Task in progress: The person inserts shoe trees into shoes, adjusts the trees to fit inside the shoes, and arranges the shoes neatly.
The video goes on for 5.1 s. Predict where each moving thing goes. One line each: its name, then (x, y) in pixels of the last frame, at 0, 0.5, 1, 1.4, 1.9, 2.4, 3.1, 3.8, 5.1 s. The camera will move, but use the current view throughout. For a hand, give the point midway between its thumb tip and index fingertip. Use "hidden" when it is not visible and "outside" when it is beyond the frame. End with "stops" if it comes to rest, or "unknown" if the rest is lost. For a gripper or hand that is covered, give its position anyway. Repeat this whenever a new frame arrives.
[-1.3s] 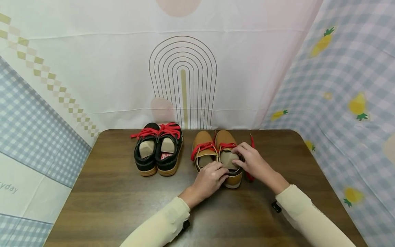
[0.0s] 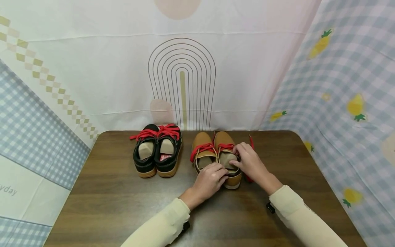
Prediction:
cardboard shoe tree: (228, 161) (228, 160) (227, 159) (227, 159) (226, 158) (227, 158) (229, 158) (229, 157) (220, 151)
tan shoe with red laces: (227, 159) (227, 160) (227, 159) (227, 159) (227, 159) (227, 159) (228, 160) (228, 160) (220, 153)
left hand: (230, 174) (230, 174) (230, 174) (230, 175) (230, 175) (229, 175) (209, 169) (203, 169) (197, 158)
right hand: (234, 158) (233, 157) (234, 155) (233, 154) (233, 154) (236, 156) (240, 162) (237, 166) (227, 159)

